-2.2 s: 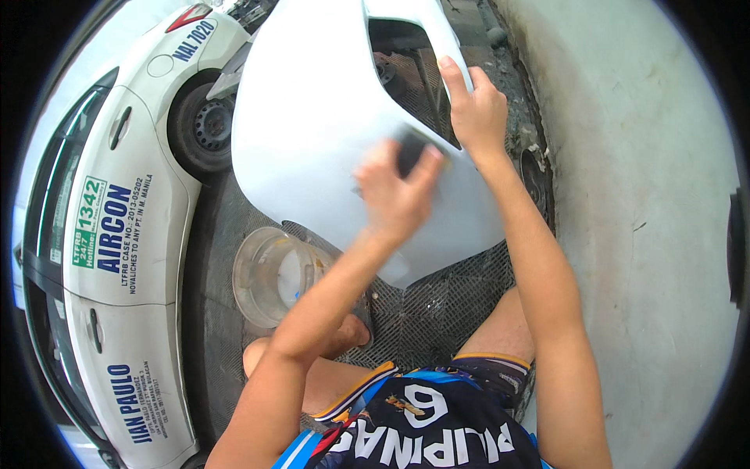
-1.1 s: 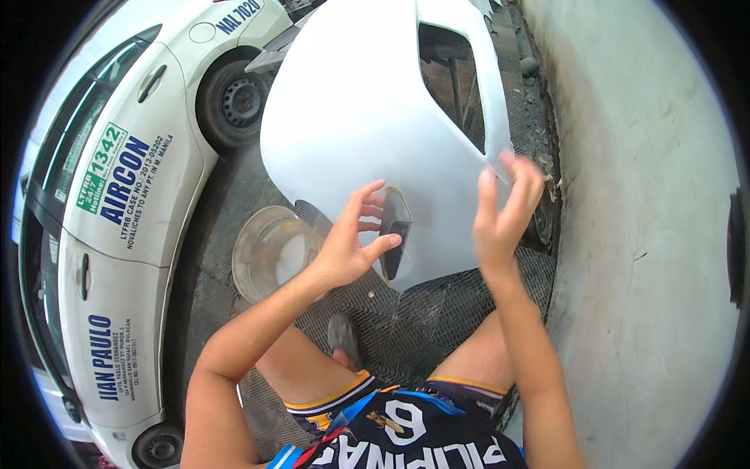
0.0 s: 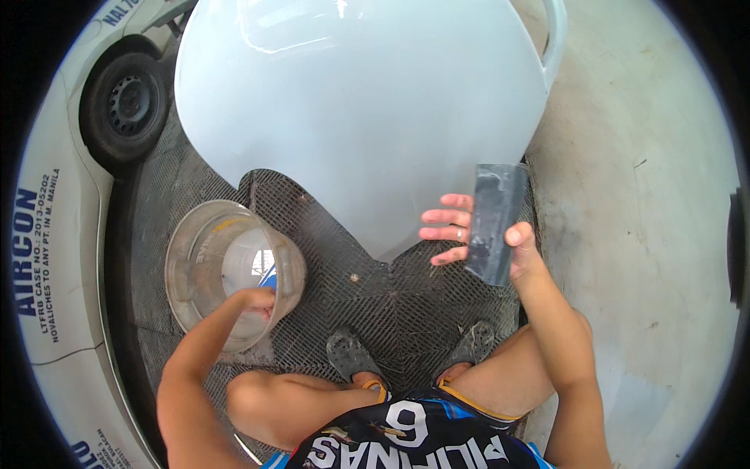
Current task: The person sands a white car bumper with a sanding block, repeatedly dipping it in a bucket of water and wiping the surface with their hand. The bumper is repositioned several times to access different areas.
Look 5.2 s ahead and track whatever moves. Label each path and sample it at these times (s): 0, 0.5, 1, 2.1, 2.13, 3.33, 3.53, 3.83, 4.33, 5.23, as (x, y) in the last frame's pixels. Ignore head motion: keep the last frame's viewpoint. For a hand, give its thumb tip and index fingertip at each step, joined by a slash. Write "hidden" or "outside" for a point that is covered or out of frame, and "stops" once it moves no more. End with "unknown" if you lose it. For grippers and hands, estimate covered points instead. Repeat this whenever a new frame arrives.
black sanding block wrapped in sandpaper: (496, 223) (450, 246) (436, 247) (401, 304) (402, 303) (413, 318) (411, 316) (407, 318) (406, 316) (467, 183)
left hand: (281, 304)/(282, 309) (272, 262)/(277, 285) (300, 227)/(310, 239) outside outside (390, 135)/(406, 72) (398, 94)/(400, 21) (424, 209)/(456, 174) (445, 179)/(473, 138) (201, 58)/(161, 69)
right hand: (512, 238)/(439, 197) (447, 245)/(415, 246) (435, 239)/(406, 249) (424, 320)/(412, 282) (425, 319)/(412, 280) (433, 327)/(423, 289) (430, 321)/(421, 290) (426, 317)/(419, 291) (429, 319)/(418, 290) (441, 195)/(498, 153)

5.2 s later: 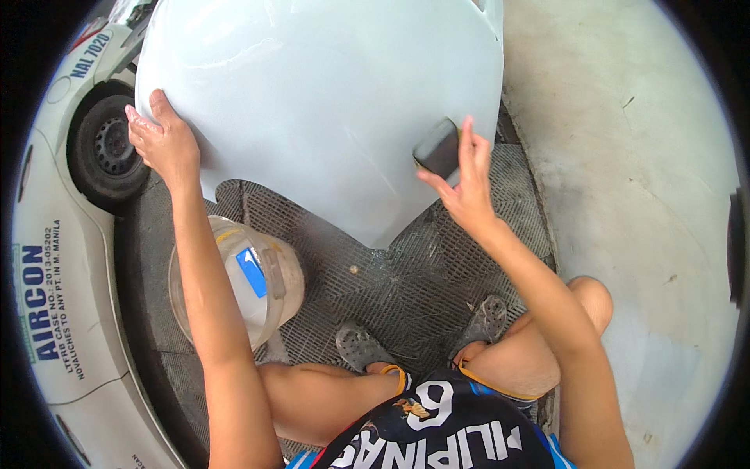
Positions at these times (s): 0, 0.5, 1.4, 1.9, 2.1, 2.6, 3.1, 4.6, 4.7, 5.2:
black sanding block wrapped in sandpaper: (441, 152) (423, 149) (441, 63) (429, 129) (460, 66) (448, 96) (443, 134) (428, 101) (476, 52) (434, 138)
left hand: (154, 94)/(126, 112) (157, 104)/(137, 110) (152, 110)/(140, 106) (148, 118)/(141, 110) (156, 112)/(142, 102) (153, 111)/(139, 106) stops
right hand: (417, 170)/(466, 115) (413, 144)/(440, 107) (424, 110)/(447, 72) (417, 127)/(450, 91) (429, 109)/(463, 76) (436, 118)/(451, 88) (434, 132)/(446, 103) (426, 119)/(439, 85) (442, 82)/(466, 52) (431, 136)/(449, 104)

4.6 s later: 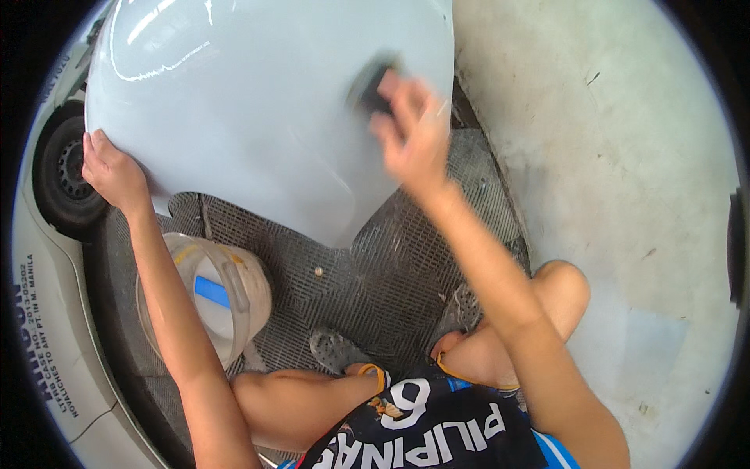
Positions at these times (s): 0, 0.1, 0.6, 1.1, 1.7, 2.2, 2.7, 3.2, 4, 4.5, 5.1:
black sanding block wrapped in sandpaper: (379, 90) (429, 34) (387, 129) (386, 97) (343, 91) (398, 137) (398, 77) (394, 113) (364, 135) (391, 79) (404, 130)
right hand: (377, 109)/(389, 72) (392, 69)/(418, 36) (384, 127)/(402, 92) (372, 115)/(390, 76) (350, 95)/(359, 50) (383, 128)/(404, 95) (382, 127)/(394, 96) (383, 130)/(399, 97) (372, 134)/(379, 100) (381, 107)/(391, 73) (399, 131)/(422, 101)

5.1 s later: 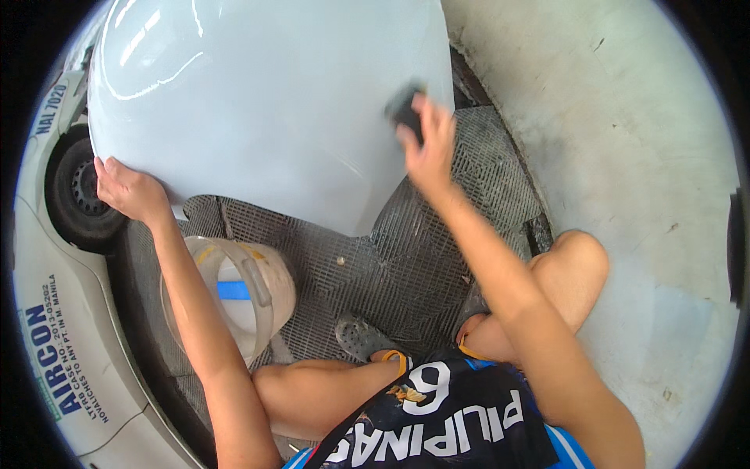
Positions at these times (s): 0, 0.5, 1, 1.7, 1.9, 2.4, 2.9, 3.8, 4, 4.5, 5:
black sanding block wrapped in sandpaper: (409, 114) (416, 122) (433, 134) (519, 51) (497, 47) (524, 62) (504, 63) (501, 66) (500, 67) (497, 65) (386, 150)
left hand: (110, 162)/(97, 159) (112, 164)/(99, 157) (155, 236)/(162, 239) (190, 231)/(207, 254) outside (402, 123)/(422, 75) (370, 117)/(389, 58) (407, 170)/(425, 132) (386, 143)/(407, 97) (338, 100)/(316, 32) (406, 184)/(370, 115)
right hand: (405, 116)/(423, 83) (409, 129)/(423, 99) (450, 129)/(434, 113) (543, 44)/(516, 37) (525, 34)/(505, 30) (546, 36)/(526, 34) (530, 27)/(506, 27) (547, 31)/(522, 28) (533, 23)/(507, 21) (528, 26)/(504, 26) (397, 166)/(382, 121)

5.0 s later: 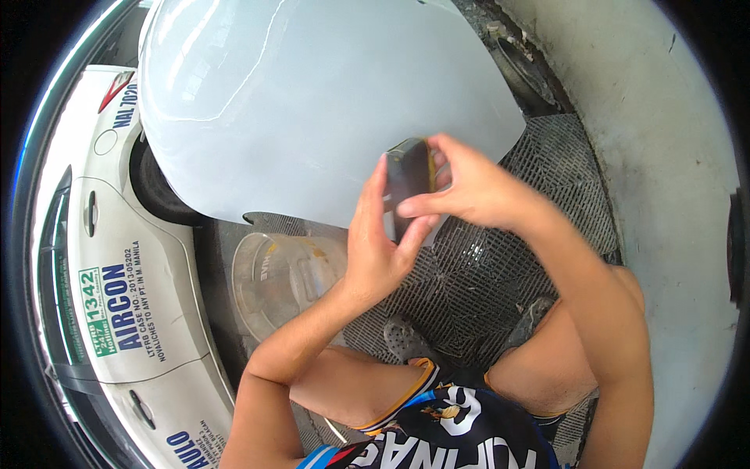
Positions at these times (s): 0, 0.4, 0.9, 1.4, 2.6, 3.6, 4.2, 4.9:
black sanding block wrapped in sandpaper: (409, 185) (399, 185) (363, 167) (319, 80) (469, 123) (398, 186) (481, 129) (428, 167)
left hand: (430, 220)/(389, 150) (395, 206)/(366, 158) (361, 191)/(368, 150) (311, 111)/(339, 75) (451, 159)/(470, 152) (429, 186)/(458, 179) (474, 155)/(503, 151) (431, 187)/(459, 181)
right hand: (410, 207)/(418, 147) (384, 180)/(410, 168) (432, 26)/outside (486, 139)/(495, 141) (512, 108)/(481, 112) (503, 108)/(481, 106) (502, 105)/(483, 100) (511, 106)/(491, 97)

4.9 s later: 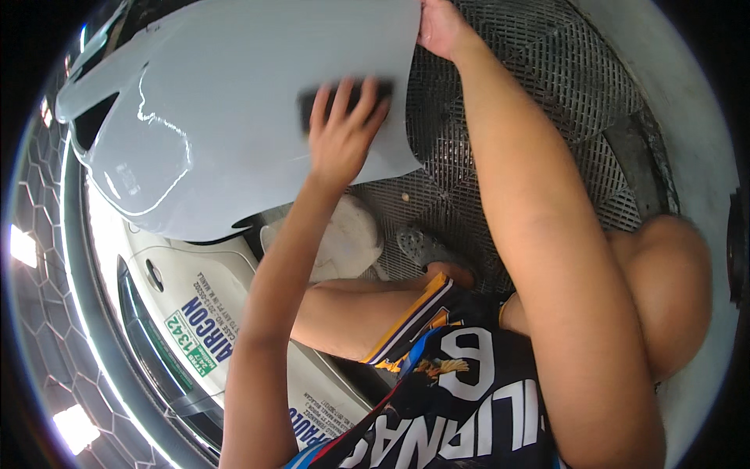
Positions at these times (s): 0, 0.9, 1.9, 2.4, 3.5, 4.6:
black sanding block wrapped in sandpaper: (346, 106) (358, 64) (363, 87) (351, 121) (382, 60) (321, 87)
left hand: (362, 121)/(388, 99) (371, 89)/(403, 65) (376, 111)/(402, 92) (378, 130)/(389, 111) (404, 93)/(416, 74) (332, 124)/(356, 103)
right hand: outside outside/(385, 3) outside/(378, 11) outside/(377, 14) outside/(380, 7) outside/(384, 8)

